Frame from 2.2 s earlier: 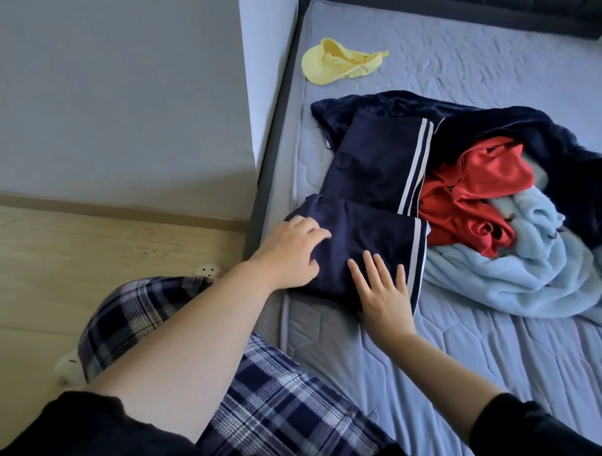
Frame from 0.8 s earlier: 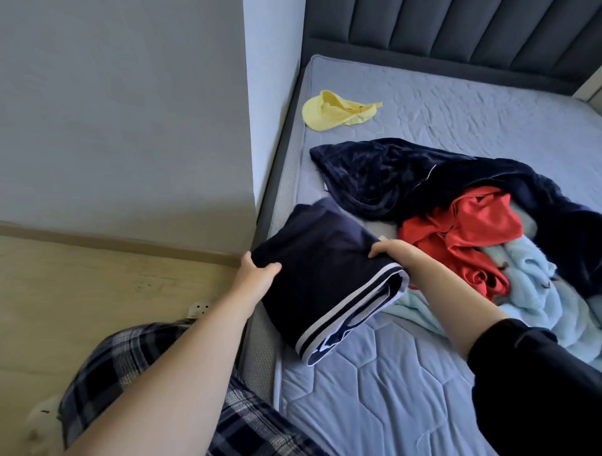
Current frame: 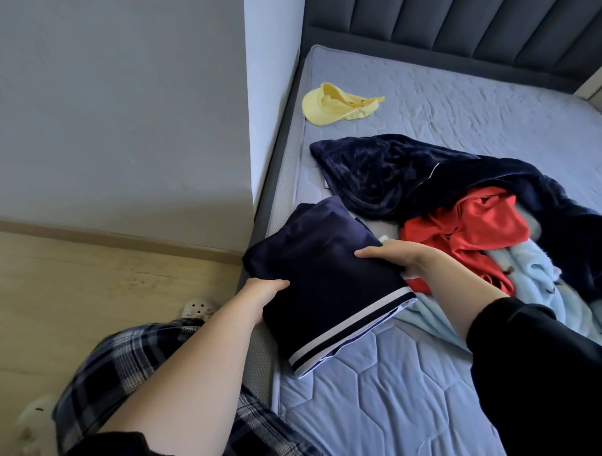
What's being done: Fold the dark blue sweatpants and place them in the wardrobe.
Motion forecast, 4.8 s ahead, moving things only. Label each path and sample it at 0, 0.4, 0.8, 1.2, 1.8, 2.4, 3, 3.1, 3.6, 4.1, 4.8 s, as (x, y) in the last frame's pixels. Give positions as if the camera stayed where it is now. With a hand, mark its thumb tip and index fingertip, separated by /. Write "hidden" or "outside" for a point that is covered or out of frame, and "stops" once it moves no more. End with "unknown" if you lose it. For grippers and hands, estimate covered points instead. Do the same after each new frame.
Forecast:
dark blue sweatpants with white stripes: (325, 282) (342, 166) (296, 263) (298, 273) (291, 251) (28, 207) outside hidden hidden hidden hidden
left hand: (292, 282)/(279, 282) (275, 242)/(281, 246) (247, 245)/(257, 258) (273, 262)/(265, 271) (245, 236)/(261, 239) outside outside unknown
right hand: (351, 257)/(357, 259) (342, 168)/(363, 161) (282, 280)/(292, 282) (335, 266)/(349, 262) (345, 260)/(338, 258) (132, 205)/(117, 209) outside outside unknown

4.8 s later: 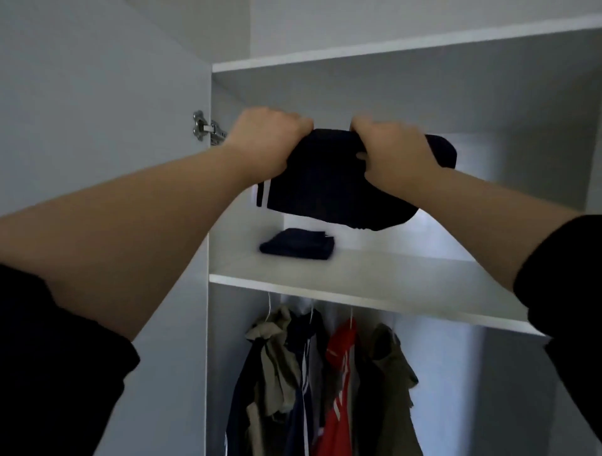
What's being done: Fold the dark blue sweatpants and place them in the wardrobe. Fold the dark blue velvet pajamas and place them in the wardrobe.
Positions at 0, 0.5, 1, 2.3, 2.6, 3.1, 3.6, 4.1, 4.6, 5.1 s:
dark blue sweatpants with white stripes: (343, 181) (308, 206) (307, 185) (300, 229) (282, 238) hidden hidden hidden hidden hidden
left hand: (281, 141)/(298, 129) (279, 170)/(287, 169) (279, 176)/(285, 170) (298, 246)/(300, 225) (348, 267)/(351, 236) unknown
right hand: (363, 147)/(363, 136) (328, 170)/(325, 165) (328, 179)/(319, 174) (328, 233)/(330, 217) (404, 261)/(410, 241) unknown

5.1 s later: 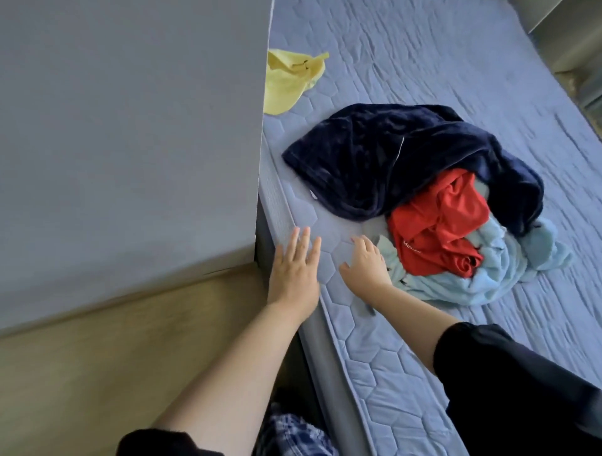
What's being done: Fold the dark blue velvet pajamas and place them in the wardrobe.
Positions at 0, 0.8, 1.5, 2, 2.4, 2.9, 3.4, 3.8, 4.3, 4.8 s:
dark blue velvet pajama top: (409, 155) (403, 183) (429, 253) (427, 275) (403, 271) (409, 299) (388, 288) (391, 326) (391, 330) (380, 327)
left hand: (306, 270)/(314, 232) (318, 288)/(311, 265) (352, 337)/(344, 306) (339, 321)/(328, 303) (372, 327)/(342, 301) (354, 317)/(354, 312) (365, 321)/(364, 317) (325, 311)/(334, 303) (342, 326)/(341, 316) (321, 335)/(341, 323)
right hand: (345, 263)/(354, 236) (360, 247)/(356, 234) (396, 314)/(400, 296) (408, 349)/(392, 354) (422, 282)/(442, 260) (419, 358)/(415, 365) (419, 264)/(419, 244) (380, 330)/(371, 334) (380, 338)/(386, 330) (352, 297)/(342, 281)

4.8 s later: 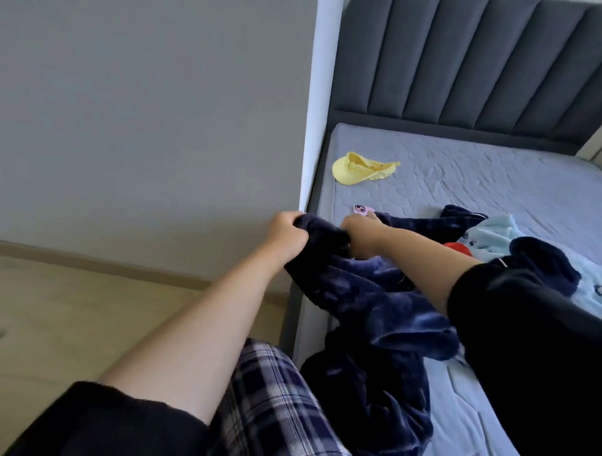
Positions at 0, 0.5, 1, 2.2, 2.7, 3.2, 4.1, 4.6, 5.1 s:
dark blue velvet pajama top: (372, 315) (204, 91) outside (104, 214) outside outside (418, 284) (434, 296) (437, 310)
left hand: (300, 230)/(319, 225) outside unknown
right hand: (343, 245)/(340, 237) outside outside outside unknown

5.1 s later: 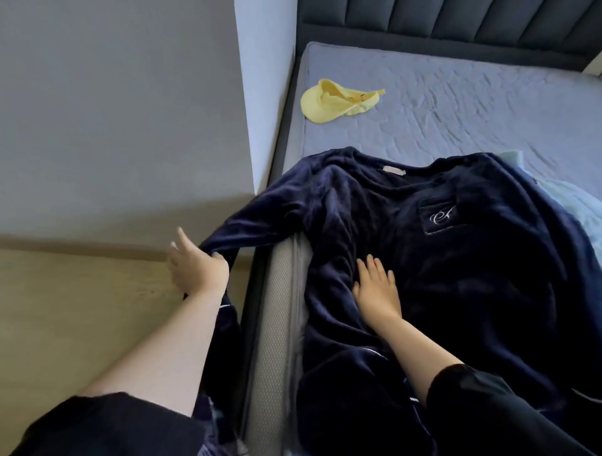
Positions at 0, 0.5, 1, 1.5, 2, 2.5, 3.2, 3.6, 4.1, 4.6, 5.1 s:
dark blue velvet pajama top: (428, 282) (416, 278) (415, 286) (440, 319) (429, 316) (414, 314) (414, 314) (409, 318) (416, 331) (411, 337) (405, 340)
left hand: (210, 254)/(180, 231) (323, 298)/(310, 295) (313, 319)/(306, 317) outside/(352, 375) (246, 406)/(255, 384) outside/(408, 413) (378, 441)/(424, 409) outside/(412, 425) (399, 408)/(401, 388) (330, 348)/(324, 332) (338, 359)/(372, 373)
right hand: (356, 279)/(361, 255) (362, 312)/(366, 286) (361, 307)/(363, 279) outside/(379, 387) (441, 406)/(424, 382) outside/(483, 431) (538, 440)/(534, 428) outside outside (420, 359)/(408, 360) (401, 309)/(370, 324)

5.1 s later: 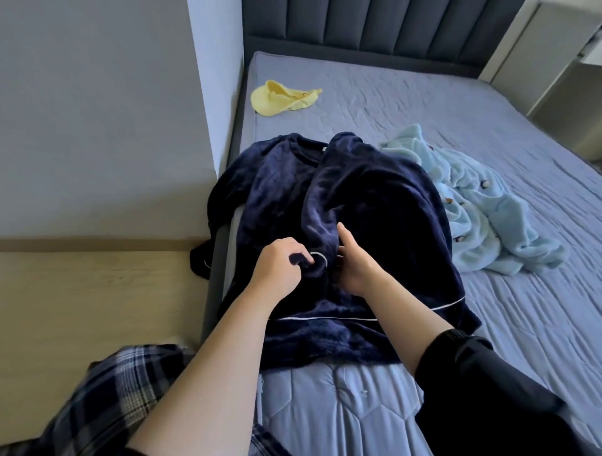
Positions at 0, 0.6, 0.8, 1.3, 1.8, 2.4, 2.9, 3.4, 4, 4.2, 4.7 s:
left hand: (287, 262)/(311, 263) (314, 299)/(294, 289) (298, 288)/(298, 283) (285, 281)/(281, 276) (288, 276)/(286, 256) (316, 266)/(308, 240) (328, 263)/(321, 235) (294, 246)/(279, 234) (249, 236)/(257, 227) (238, 226)/(238, 215) (204, 197)/(211, 195)
right hand: (331, 227)/(312, 246) (334, 275)/(325, 288) (345, 253)/(346, 263) (329, 279)/(325, 280) (323, 279)/(325, 286) (346, 195)/(349, 181) (377, 187)/(387, 158) (331, 240)/(328, 216) (302, 228)/(315, 215) (294, 227)/(316, 217) (290, 235)/(311, 221)

